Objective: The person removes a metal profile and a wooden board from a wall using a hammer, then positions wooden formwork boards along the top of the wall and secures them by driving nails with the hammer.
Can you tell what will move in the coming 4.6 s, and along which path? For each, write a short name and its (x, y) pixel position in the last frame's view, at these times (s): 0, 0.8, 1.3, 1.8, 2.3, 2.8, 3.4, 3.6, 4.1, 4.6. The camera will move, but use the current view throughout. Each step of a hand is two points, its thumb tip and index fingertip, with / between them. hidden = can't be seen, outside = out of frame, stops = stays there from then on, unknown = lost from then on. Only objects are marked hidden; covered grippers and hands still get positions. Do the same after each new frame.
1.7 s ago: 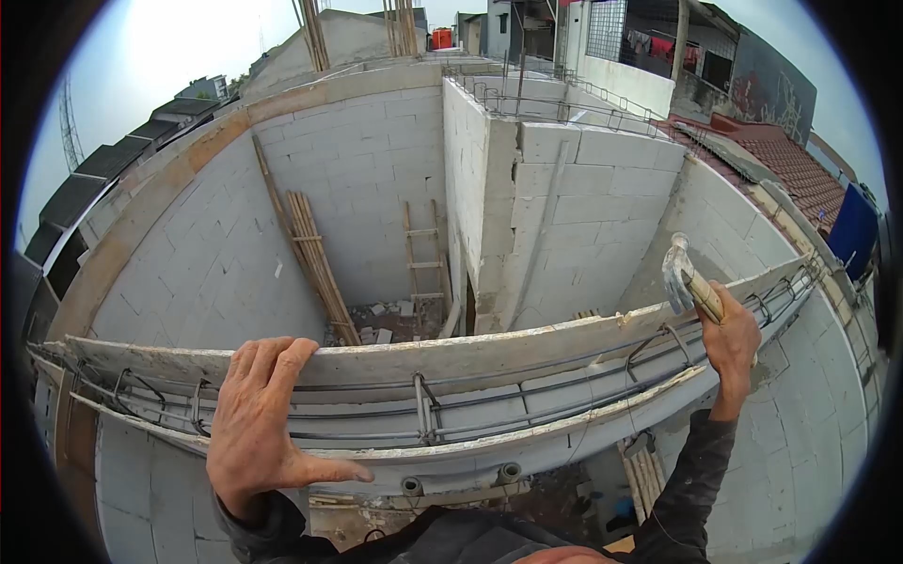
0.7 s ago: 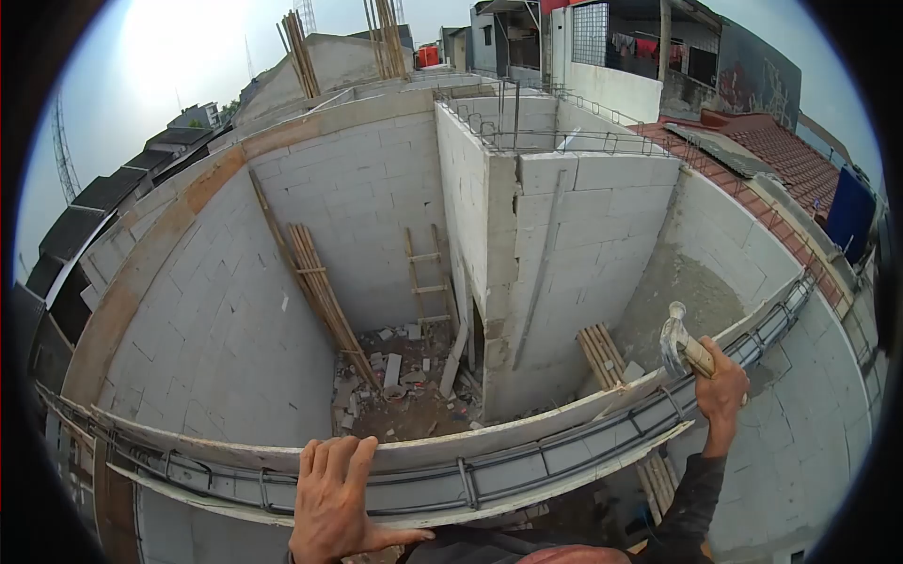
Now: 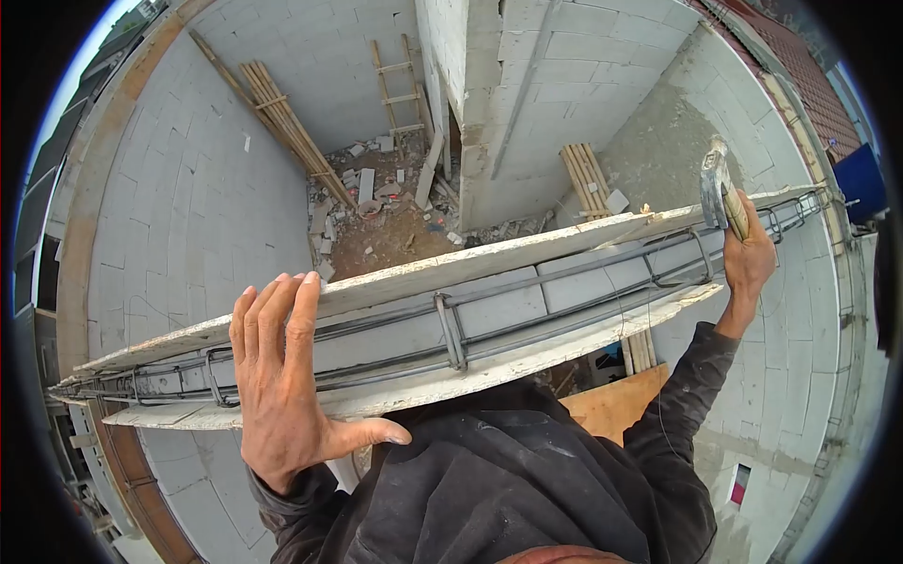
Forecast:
claw hammer with wooden handle: (731, 204) (723, 198) (728, 193) (735, 204) (768, 215) (740, 191) (603, 79) (523, 97) (125, 309) (226, 406)
thin metal tie wire: hidden hidden (266, 181) (194, 442) (232, 443) (218, 478) (164, 366) (164, 347) (201, 419) (232, 383)
left hand: (414, 432)/(318, 284) (565, 257)/(567, 221) (209, 171)/(249, 214) (136, 485)/(163, 494) (173, 479)/(160, 436) (179, 474)/(174, 426) (161, 429)/(174, 398) (161, 414)/(176, 389) (171, 449)/(162, 423) (202, 436)/(185, 431)
right hand: (725, 210)/(739, 185) (723, 209)/(737, 186) (726, 207)/(736, 182) (734, 215)/(741, 184) (761, 233)/(768, 212) (741, 203)/(749, 194) (566, 107)/(556, 58) (525, 115)/(504, 57) (143, 344)/(140, 312) (215, 397)/(200, 394)

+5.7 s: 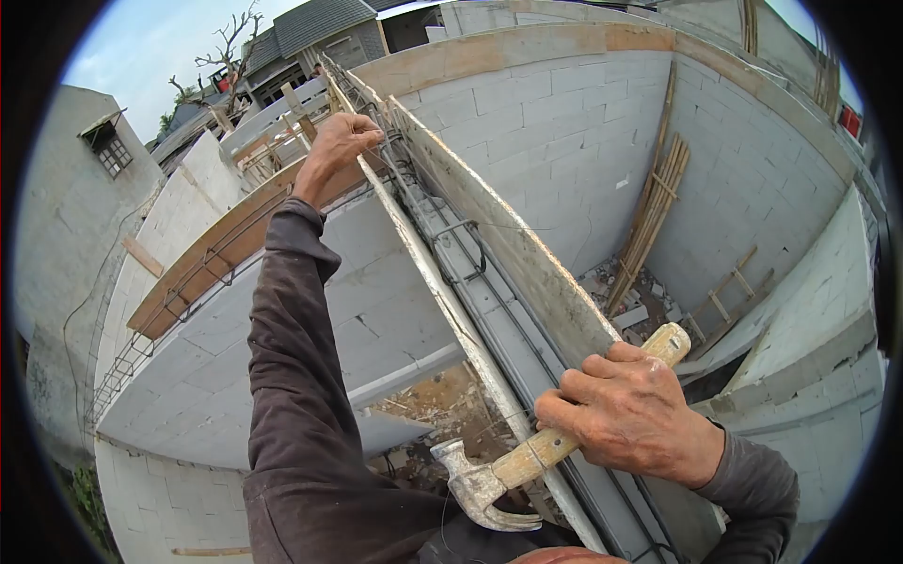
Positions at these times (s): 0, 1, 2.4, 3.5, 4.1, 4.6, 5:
claw hammer with wooden handle: (543, 450) (400, 252) (433, 213) stops
thin metal tie wire: (384, 135) (367, 162) (364, 111) (371, 205) (376, 217) (373, 206) (356, 207)
left hand: (383, 133)/(379, 136) (364, 159)/(367, 167) (345, 106)/(342, 124) (403, 239)/(409, 247) (430, 258)/(435, 266) (418, 240)/(421, 245) (408, 234)/(414, 245)
right hand: (565, 414)/(566, 410) (416, 248)/(399, 202) (433, 228)/(466, 193) (438, 225)/(467, 185) stops

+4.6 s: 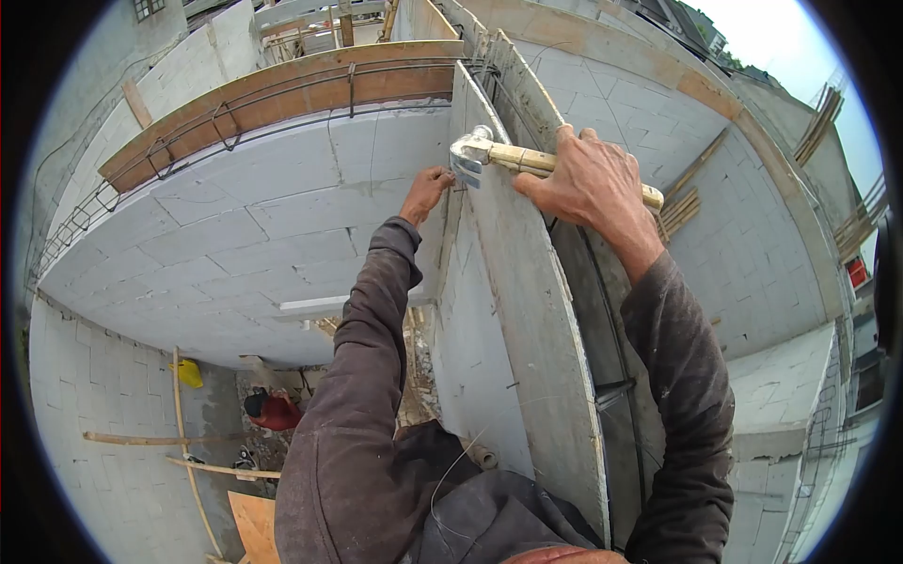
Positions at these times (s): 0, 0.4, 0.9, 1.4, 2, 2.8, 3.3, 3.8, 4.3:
claw hammer with wooden handle: (533, 162) (534, 163) (534, 162) (534, 163) (536, 164) (506, 94) (424, 168) (423, 171) (428, 183)
thin metal tie wire: (463, 127) (462, 124) (462, 122) (466, 124) (562, 192) stops
left hand: (457, 176)/(457, 183) (457, 168)/(456, 181) (457, 169)/(456, 182) (455, 168)/(457, 183) (461, 194)/(448, 185) (611, 273)/(598, 242) (609, 249)/(599, 216) (619, 245)/(611, 184) (619, 243)/(613, 196)
right hand: (536, 182)/(573, 158) (535, 180)/(572, 154) (535, 182)/(571, 149) (532, 184)/(571, 151) (527, 181)/(569, 149) (535, 122)/(551, 103) (447, 150)/(437, 151) (436, 150)/(429, 151) (444, 158)/(433, 156)

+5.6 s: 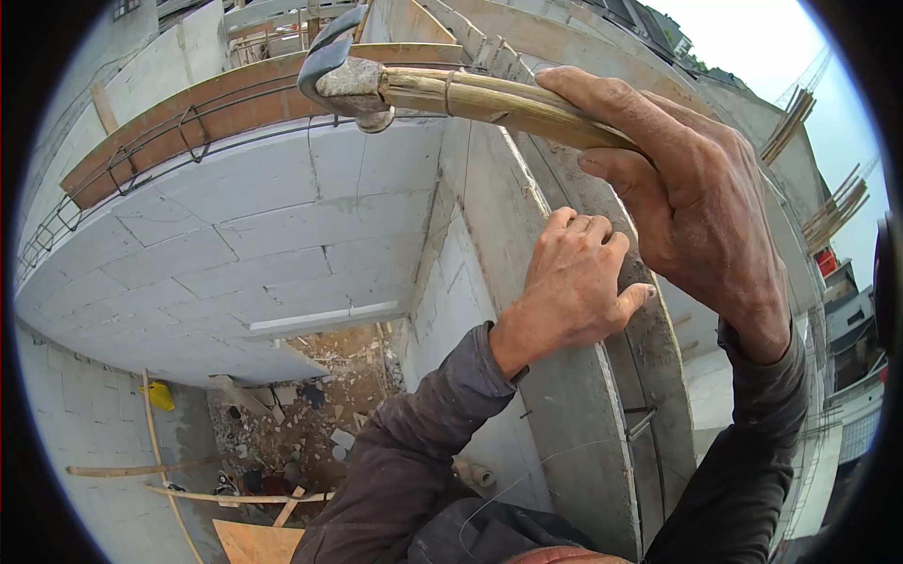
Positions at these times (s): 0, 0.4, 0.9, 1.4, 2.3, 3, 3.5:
claw hammer with wooden handle: (487, 102) (768, 180) (593, 207) (597, 237) (703, 255) (691, 210) (787, 234)
left hand: (643, 289)/(620, 250) (619, 285)/(621, 265) (671, 323)/(640, 256) (662, 315)/(622, 263) (441, 346)/(445, 345) (338, 485)/(335, 479) (370, 510)/(374, 497)
right hand: (597, 158)/(562, 95) (757, 232)/(757, 201) (592, 230)/(582, 228) (596, 254)/(585, 261) (703, 253)/(698, 234) (664, 245)/(673, 241) (761, 243)/(760, 217)

